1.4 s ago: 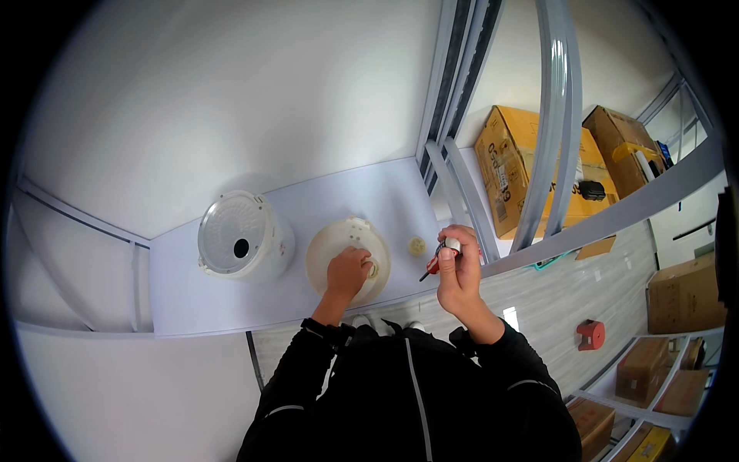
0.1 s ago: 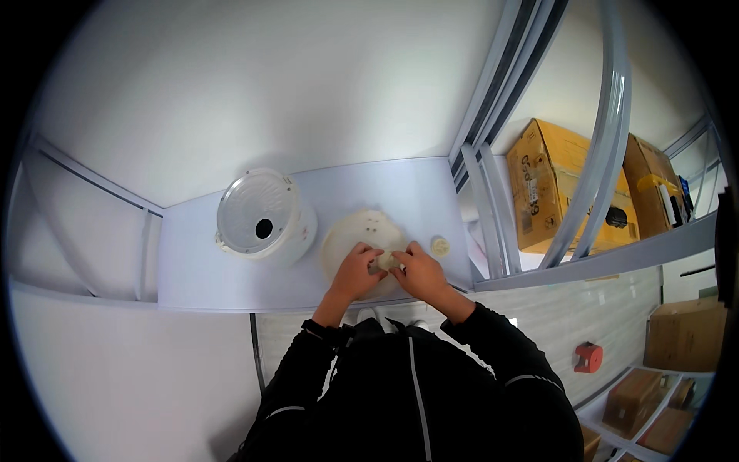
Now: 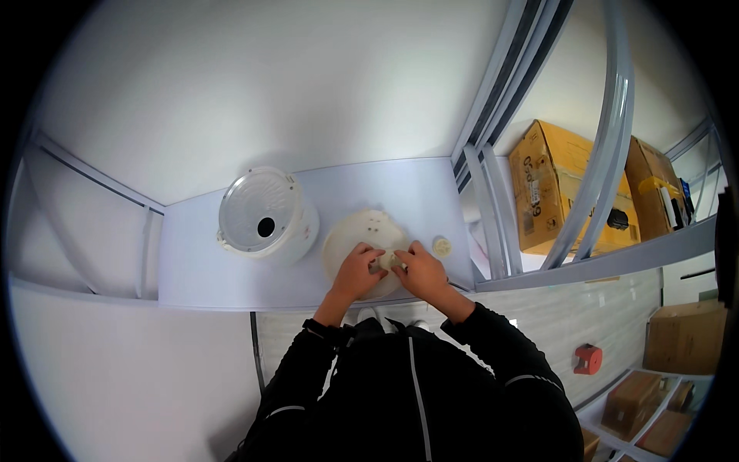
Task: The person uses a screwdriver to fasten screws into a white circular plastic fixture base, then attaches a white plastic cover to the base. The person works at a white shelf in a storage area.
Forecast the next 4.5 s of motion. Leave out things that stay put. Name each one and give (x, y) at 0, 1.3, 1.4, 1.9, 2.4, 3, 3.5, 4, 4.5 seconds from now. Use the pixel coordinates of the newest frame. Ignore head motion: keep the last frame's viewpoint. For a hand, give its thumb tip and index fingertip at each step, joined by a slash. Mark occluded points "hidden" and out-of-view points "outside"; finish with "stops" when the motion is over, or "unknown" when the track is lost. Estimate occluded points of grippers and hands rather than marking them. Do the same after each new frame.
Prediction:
white round rice cooker lid: (364, 254) (367, 253) (367, 253) (367, 253) (367, 253) (370, 254) (367, 252) (384, 238) (400, 230)
small cream plastic valve cap: (441, 246) (437, 244) (432, 242) (418, 239) (416, 240) (417, 242) (417, 245) (433, 244) (438, 250)
screwdriver with white-capped handle: (451, 284) (444, 252) (441, 251) (446, 253) (448, 252) (443, 253) (444, 253) (459, 260) (457, 273)
left hand: (385, 274)/(383, 253) (390, 267)/(380, 240) (394, 265)/(385, 237) (421, 255)/(411, 223) (418, 258)/(411, 224) (359, 253)/(339, 227) (341, 262)/(323, 248) (344, 241)/(336, 222) (350, 238)/(338, 216)
right hand: (395, 270)/(396, 254) (433, 254)/(442, 238) (430, 252)/(437, 235) (425, 256)/(429, 228) (422, 256)/(423, 227) (421, 256)/(422, 229) (421, 260)/(419, 237) (434, 259)/(436, 239) (441, 266)/(441, 248)

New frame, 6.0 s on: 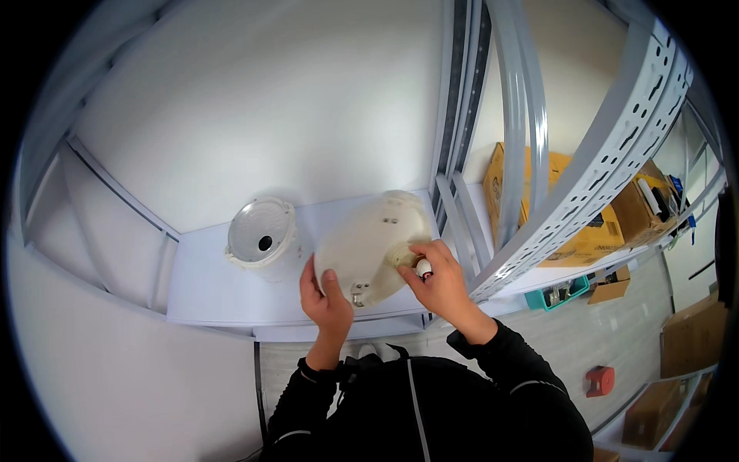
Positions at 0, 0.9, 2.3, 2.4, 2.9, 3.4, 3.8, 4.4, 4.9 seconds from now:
white round rice cooker lid: (372, 248) (377, 278) (295, 240) (295, 236) (283, 222) (237, 238) (232, 238) (241, 244) (249, 242)
white rice cooker body: (266, 236) (266, 236) (245, 242) (246, 241) (253, 245) (229, 276) stops
screwdriver with white-capped handle: (424, 269) (425, 315) (343, 255) (338, 251) (333, 226) (283, 236) (292, 258) (278, 240) (297, 237)
left hand: (327, 271)/(312, 255) (353, 290)/(352, 275) (265, 278)/(248, 272) (266, 265)/(242, 263) (257, 256)/(240, 245) (223, 243)/(224, 238) (232, 247)/(224, 234) (238, 254)/(233, 240) (239, 259)/(225, 245)
right hand: (401, 272)/(414, 248) (395, 332)/(394, 283) (316, 259)/(320, 235) (318, 248)/(322, 224) (314, 225)/(316, 203) (269, 238)/(275, 223) (250, 241)/(254, 230) (258, 240)/(272, 231) (274, 239)/(294, 220)

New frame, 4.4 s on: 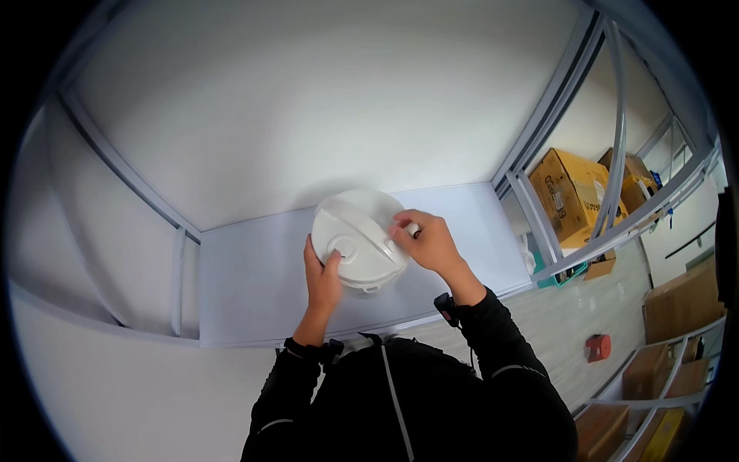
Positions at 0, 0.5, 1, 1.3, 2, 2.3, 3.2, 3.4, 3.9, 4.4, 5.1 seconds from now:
left hand: (336, 251)/(313, 234) (340, 256)/(307, 240) (329, 261)/(304, 246) (325, 262)/(301, 247) stops
right hand: (389, 232)/(397, 220) (393, 230)/(402, 209) (389, 235)/(396, 207) (389, 236)/(392, 205) stops

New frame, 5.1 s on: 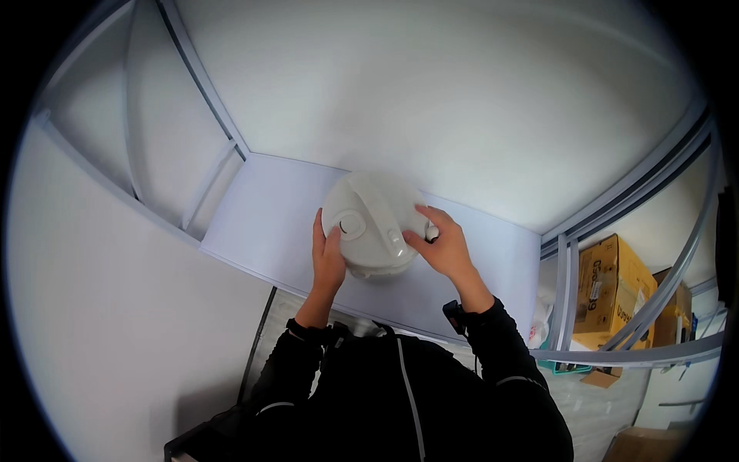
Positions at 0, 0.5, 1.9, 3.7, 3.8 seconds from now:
left hand: (333, 227)/(323, 209) (335, 222)/(329, 206) (350, 229)/(329, 210) (378, 255)/(328, 217) (377, 255)/(327, 217)

